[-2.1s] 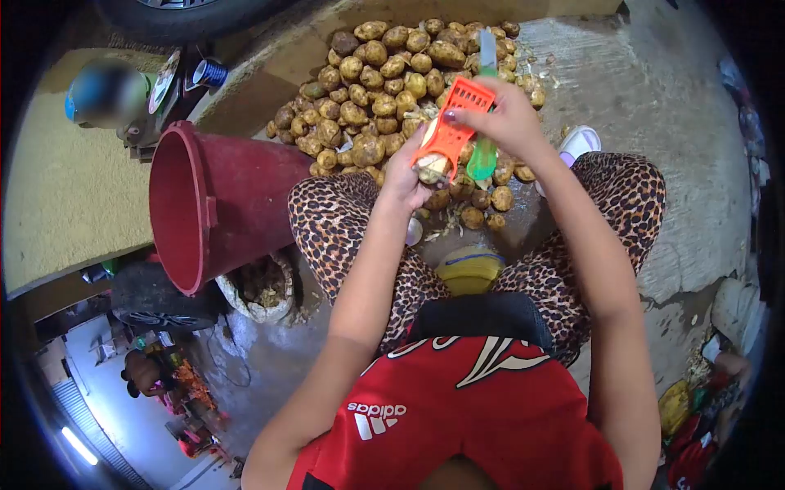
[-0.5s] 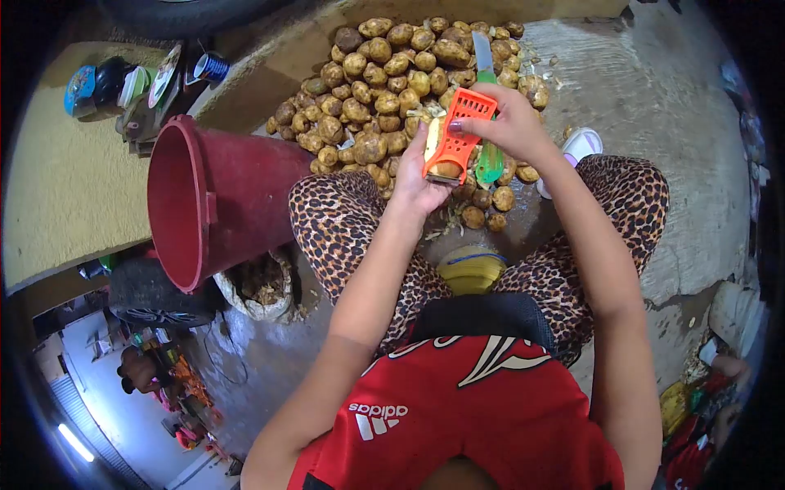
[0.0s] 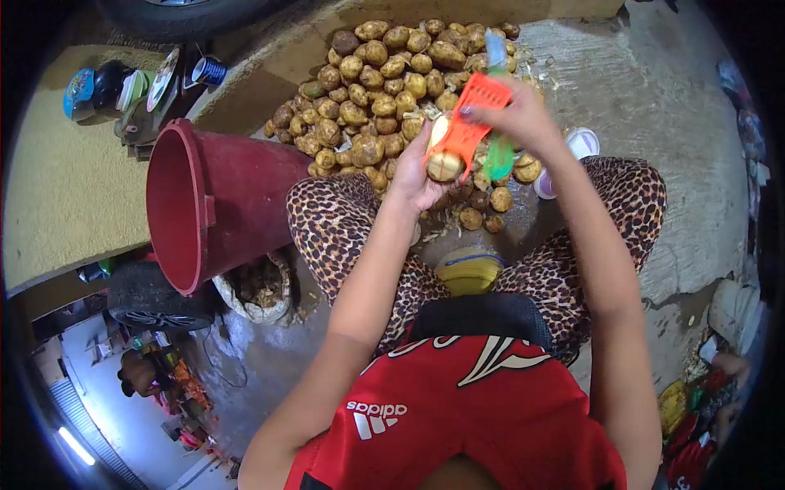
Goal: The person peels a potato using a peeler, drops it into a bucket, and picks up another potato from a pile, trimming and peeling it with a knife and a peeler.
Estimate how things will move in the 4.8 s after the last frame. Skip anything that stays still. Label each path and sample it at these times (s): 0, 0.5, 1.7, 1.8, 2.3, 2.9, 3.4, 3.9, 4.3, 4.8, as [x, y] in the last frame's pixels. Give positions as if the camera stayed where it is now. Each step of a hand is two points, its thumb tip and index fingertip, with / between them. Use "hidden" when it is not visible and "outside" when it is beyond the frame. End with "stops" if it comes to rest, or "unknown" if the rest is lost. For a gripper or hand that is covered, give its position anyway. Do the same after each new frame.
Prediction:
oblong peeled potato: [443, 152] [448, 159] [439, 147] [434, 147] [436, 149] [439, 159] [431, 150] [437, 157] [437, 159] [426, 152]
orange plastic peeler: [466, 124] [469, 124] [497, 90] [460, 135] [498, 82] [479, 107] [452, 146] [468, 127] [476, 115] [486, 103]
green-handled knife: [498, 104] [501, 105] [525, 86] [491, 111] [532, 77] [512, 100] [480, 115] [499, 103] [506, 98] [516, 95]
left hand: [428, 122]/[459, 124] [434, 124]/[458, 119] [410, 122]/[450, 126] [411, 122]/[445, 121] [414, 121]/[442, 120] [420, 123]/[447, 120] [414, 123]/[444, 121] [425, 124]/[454, 124] [424, 125]/[453, 126] [407, 122]/[436, 124]
right hand: [468, 110]/[472, 98] [474, 99]/[480, 90] [499, 78]/[499, 67] [462, 126]/[464, 109] [505, 69]/[506, 55] [481, 92]/[483, 80] [452, 141]/[456, 123] [474, 109]/[477, 88] [478, 103]/[480, 88] [487, 92]/[488, 81]

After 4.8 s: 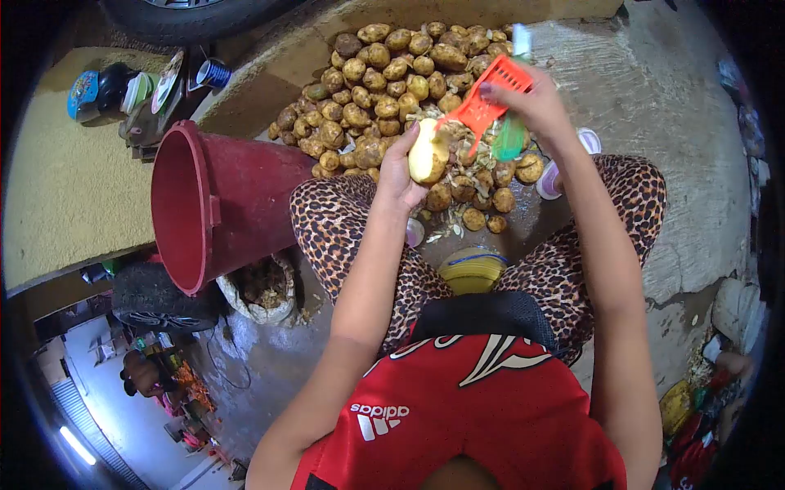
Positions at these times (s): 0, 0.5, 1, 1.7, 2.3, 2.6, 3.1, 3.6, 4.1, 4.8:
oblong peeled potato: [428, 152] [428, 144] [438, 151] [419, 131] [451, 136] [450, 156] [449, 159] [438, 157] [437, 164] [429, 159]
orange plastic peeler: [486, 103] [477, 94] [504, 75] [468, 134] [505, 78] [467, 124] [473, 115] [473, 123] [506, 79] [500, 72]
green-handled knife: [515, 94] [507, 82] [539, 74] [495, 121] [535, 77] [495, 108] [503, 97] [502, 115] [535, 80] [535, 70]
left hand: [409, 122]/[438, 124] [418, 118]/[437, 115] [426, 123]/[445, 118] [393, 122]/[405, 111] [454, 154]/[458, 131] [474, 185]/[458, 142] [464, 181]/[452, 148] [442, 166]/[433, 143] [459, 178]/[438, 151] [456, 191]/[435, 144]
right hand: [487, 91]/[488, 81] [475, 86]/[481, 72] [505, 65]/[508, 58] [465, 123]/[471, 116] [506, 72]/[515, 66] [470, 105]/[472, 94] [471, 102]/[474, 91] [474, 103]/[474, 92] [509, 64]/[513, 61] [504, 54]/[501, 49]

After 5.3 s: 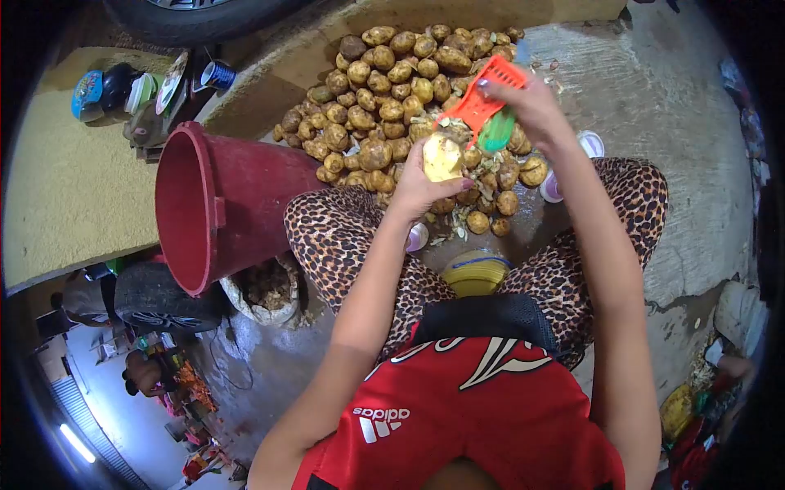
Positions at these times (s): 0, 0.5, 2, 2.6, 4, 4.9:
oblong peeled potato: [442, 158] [441, 160] [438, 155] [445, 170] [440, 158] [404, 151]
orange plastic peeler: [481, 102] [507, 79] [512, 74] [472, 111] [483, 90] [468, 127]
green-handled knife: [507, 98] [538, 76] [541, 80] [502, 101] [510, 87] [490, 107]
left hand: [469, 182]/[444, 139] [459, 189]/[443, 147] [450, 177]/[440, 137] [462, 198]/[456, 157] [450, 175]/[425, 144] [381, 136]/[410, 131]
right hand: [483, 83]/[481, 78] [507, 68]/[510, 62] [524, 55]/[520, 50] [472, 90]/[474, 82] [488, 70]/[492, 65] [463, 108]/[466, 101]

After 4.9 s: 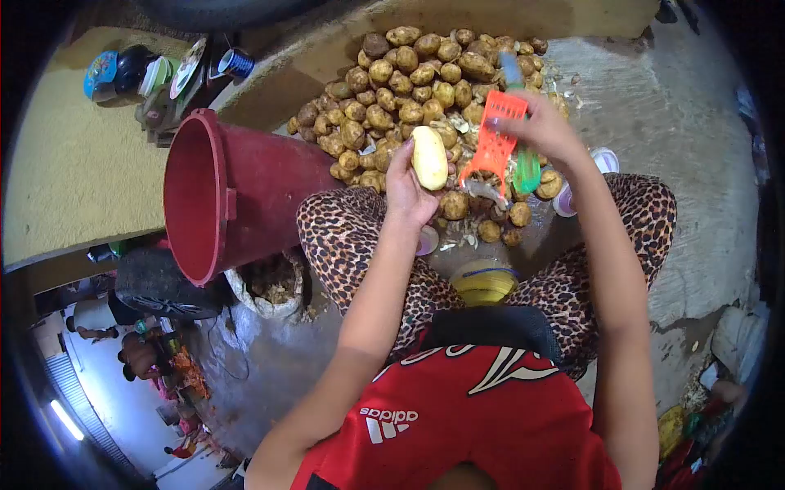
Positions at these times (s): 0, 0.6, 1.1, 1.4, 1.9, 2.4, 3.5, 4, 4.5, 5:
oblong peeled potato: [428, 158] [456, 178] [459, 179] [458, 178] [450, 177] [204, 199] hidden hidden hidden hidden
large brown potato: hidden hidden hidden hidden hidden hidden [415, 94] [421, 172] [442, 212] [445, 198]
orange plastic peeler: [495, 141] [524, 84] [496, 108] [523, 84] [544, 81] [569, 95] [531, 119] [515, 131] [507, 168] [512, 151]
green-handled knife: [519, 122] [558, 89] [527, 103] [556, 83] [577, 85] [602, 95] [555, 104] [545, 142] [538, 180] [539, 163]
left hand: [406, 141]/[435, 139] [441, 149]/[465, 154] [444, 150]/[463, 148] [437, 146]/[467, 153] [431, 149]/[455, 146] [205, 198]/[197, 194] [399, 89]/[406, 80] [404, 182]/[420, 153] [421, 192]/[446, 185] [455, 209]/[451, 177]
right hand: [492, 121]/[494, 114] [534, 72]/[537, 63] [500, 97]/[503, 88] [525, 74]/[530, 64] [556, 65]/[565, 62] [577, 80]/[587, 79] [534, 106]/[543, 102] [528, 113]/[523, 109] [516, 151]/[510, 150] [523, 132]/[519, 132]

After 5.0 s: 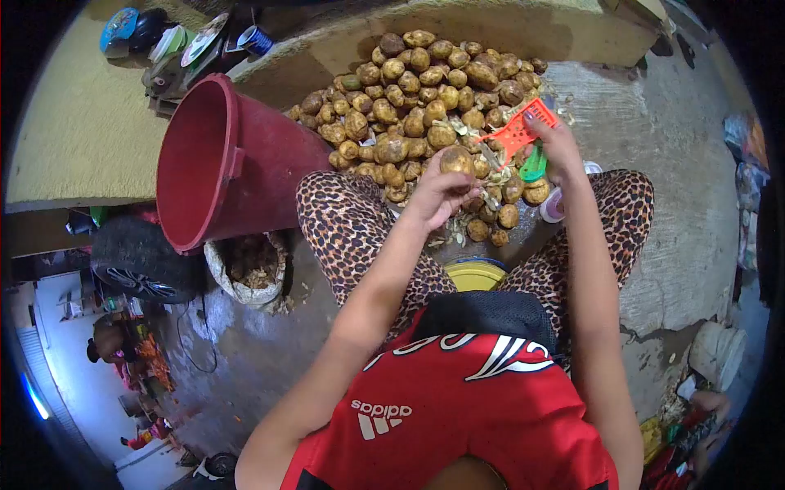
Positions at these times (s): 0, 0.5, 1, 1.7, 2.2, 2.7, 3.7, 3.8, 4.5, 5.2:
orange plastic peeler: [516, 134] [471, 216] [470, 213] [467, 207] [473, 213] [471, 206] [490, 217] [485, 215] [489, 218] [480, 222]
green-handled knife: [538, 145] [465, 184] [469, 184] [469, 176] [474, 174] [472, 174] [489, 175] [485, 172] [485, 172] [478, 175]
left hand: [466, 175]/[461, 151] [460, 192]/[441, 145] [460, 196]/[447, 148] [459, 192]/[441, 144] [458, 193]/[444, 147] [466, 180]/[448, 147] [458, 201]/[472, 153] [458, 198]/[469, 154] [450, 195]/[465, 147] [452, 196]/[466, 145]
right hand: [527, 118]/[523, 119] [487, 210]/[487, 207] [489, 209]/[486, 204] [484, 207]/[478, 201] [476, 214]/[475, 207] [491, 210]/[484, 201] [490, 213]/[495, 207] [484, 212]/[490, 207] [487, 213]/[487, 206] [478, 216]/[478, 208]

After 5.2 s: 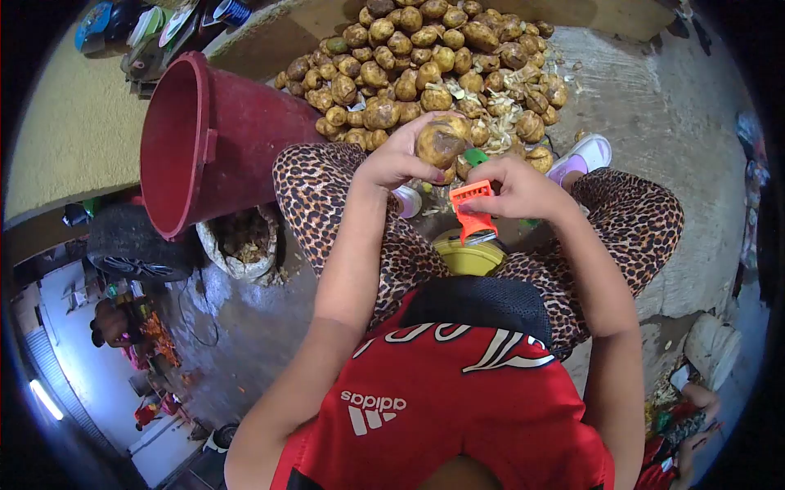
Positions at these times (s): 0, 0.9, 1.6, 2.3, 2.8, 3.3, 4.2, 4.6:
large brown potato: [442, 141] [434, 115] [443, 123] [431, 111] [427, 116] [434, 112] [446, 116] [444, 123]
orange plastic peeler: [473, 212] [488, 168] [470, 169] [494, 166] [507, 154] [467, 166] [482, 161] [476, 170]
green-handled knife: [473, 156] [493, 124] [471, 135] [515, 122] [526, 118] [476, 133] [483, 129] [478, 140]
left hand: [441, 181]/[459, 120] [449, 140]/[447, 106] [454, 151]/[444, 106] [445, 133]/[437, 98] [409, 92]/[446, 98] [419, 95]/[441, 94] [455, 138]/[441, 97] [450, 143]/[435, 105]
right hand: [471, 206]/[471, 195] [502, 168]/[503, 161] [487, 166]/[485, 163] [497, 147]/[499, 149] [504, 144]/[508, 141] [479, 172]/[479, 163] [499, 162]/[499, 157] [494, 168]/[494, 165]

